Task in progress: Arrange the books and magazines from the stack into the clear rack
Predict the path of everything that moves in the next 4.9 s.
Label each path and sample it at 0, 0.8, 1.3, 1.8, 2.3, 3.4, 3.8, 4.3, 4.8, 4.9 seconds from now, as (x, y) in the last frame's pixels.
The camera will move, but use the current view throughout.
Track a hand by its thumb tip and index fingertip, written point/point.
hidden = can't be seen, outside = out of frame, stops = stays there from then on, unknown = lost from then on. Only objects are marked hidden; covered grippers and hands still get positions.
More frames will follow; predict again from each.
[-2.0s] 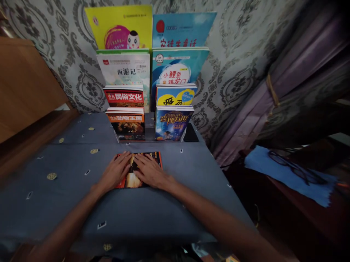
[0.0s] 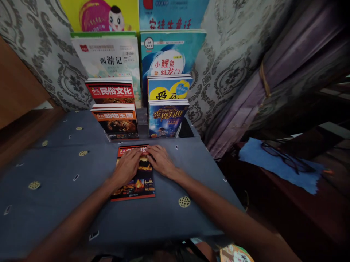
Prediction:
left hand: (138, 159)/(144, 152) (143, 153)/(149, 150) (143, 154)/(151, 147) (144, 154)/(152, 149) (137, 154)/(143, 149) (119, 157)/(125, 151) (117, 160)/(124, 153) (109, 183)/(119, 172) (99, 213)/(113, 197) (100, 211)/(114, 195)
right hand: (147, 156)/(143, 152) (155, 152)/(149, 140) (153, 154)/(146, 143) (154, 153)/(146, 144) (151, 155)/(145, 147) (147, 154)/(145, 147) stops

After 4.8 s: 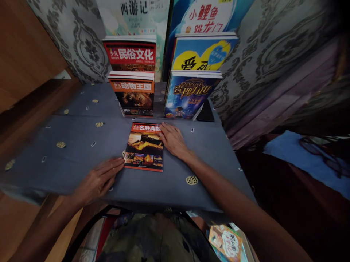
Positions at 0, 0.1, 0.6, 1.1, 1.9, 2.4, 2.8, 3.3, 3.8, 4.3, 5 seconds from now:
left hand: (114, 175)/(126, 164) (115, 173)/(127, 163) (127, 144)/(134, 139) (144, 128)/(148, 127) (155, 131)/(163, 129) (154, 131)/(162, 130) (154, 131)/(164, 129) (155, 132)/(163, 129) (156, 132)/(164, 129) (155, 150)/(166, 150) (148, 178)/(165, 169)
right hand: (160, 133)/(158, 126) (160, 133)/(158, 126) (160, 133)/(157, 126) (162, 133)/(159, 123) (166, 135)/(158, 125) (167, 137)/(158, 127) (169, 144)/(157, 133) (170, 167)/(156, 155) (171, 185)/(155, 170) (169, 184)/(155, 171) (173, 178)/(157, 169)

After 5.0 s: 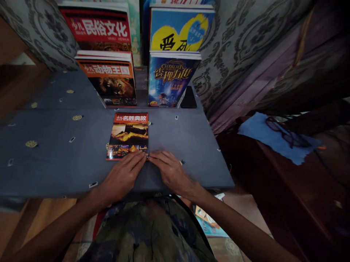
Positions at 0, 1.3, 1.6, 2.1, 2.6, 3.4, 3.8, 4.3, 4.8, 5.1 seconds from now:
red and black landmarks book (名胜典故): (130, 136) (128, 135) (129, 136) (132, 139) (126, 130) (114, 130) (113, 120) (108, 104) (105, 92) (108, 80)
left hand: (134, 168)/(151, 157) (114, 158)/(121, 151) (119, 136)/(119, 127) (118, 123)/(115, 120) (104, 111)/(109, 106) (93, 129)/(105, 128) (95, 117)/(99, 111) (91, 103)/(88, 91) (84, 91)/(86, 81) (83, 78)/(88, 79)
right hand: (158, 164)/(143, 158) (139, 153)/(137, 142) (139, 130)/(138, 122) (143, 131)/(140, 123) (142, 113)/(138, 114) (143, 136)/(134, 131) (144, 124)/(133, 114) (136, 113)/(127, 97) (136, 99)/(125, 87) (133, 81)/(125, 80)

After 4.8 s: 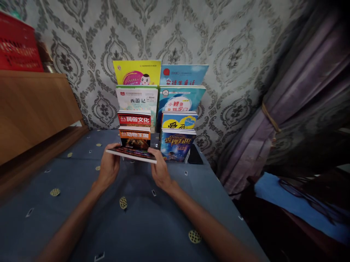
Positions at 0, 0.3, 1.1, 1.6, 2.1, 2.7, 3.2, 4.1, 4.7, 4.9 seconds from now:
red and black landmarks book (名胜典故): (132, 154) (135, 145) stops
left hand: (118, 152)/(121, 146) (120, 144)/(121, 143) (123, 141)/(123, 138) (121, 143)/(122, 144) (123, 142)/(120, 125) (123, 140)/(126, 127) (123, 140)/(127, 130) (123, 143)/(125, 138) (122, 146)/(125, 142) (122, 147)/(125, 143)
right hand: (153, 159)/(146, 151) (151, 147)/(146, 146) (152, 145)/(150, 145) (150, 149)/(150, 148) (152, 151)/(150, 150) (153, 155)/(149, 154) (149, 145)/(151, 130) (149, 152)/(150, 146) stops

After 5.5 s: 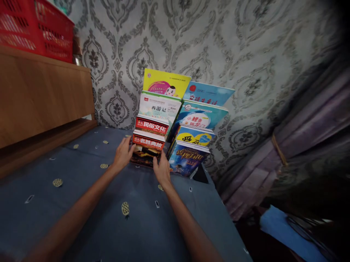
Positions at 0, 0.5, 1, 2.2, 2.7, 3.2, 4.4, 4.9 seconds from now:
left hand: (134, 144)/(134, 136) (135, 140)/(138, 138) (135, 140)/(138, 136) (133, 122)/(139, 116) (138, 125)/(138, 112) (137, 125)/(138, 114) (129, 128)/(136, 131) (134, 141)/(144, 136)
right hand: (155, 156)/(158, 147) (159, 146)/(163, 138) (158, 146)/(163, 138) (163, 136)/(166, 131) unknown

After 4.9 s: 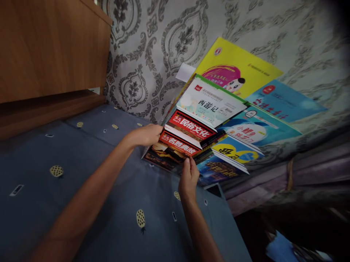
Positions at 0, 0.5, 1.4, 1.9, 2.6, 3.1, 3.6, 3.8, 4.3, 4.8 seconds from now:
right hand: (188, 158)/(182, 152) (187, 158)/(183, 152) (187, 156)/(184, 150) (187, 156)/(184, 151) (193, 151)/(193, 143) (190, 173)/(191, 164) (204, 203)/(200, 192) (222, 209)/(216, 198) (218, 202)/(220, 193) (217, 202)/(218, 192)

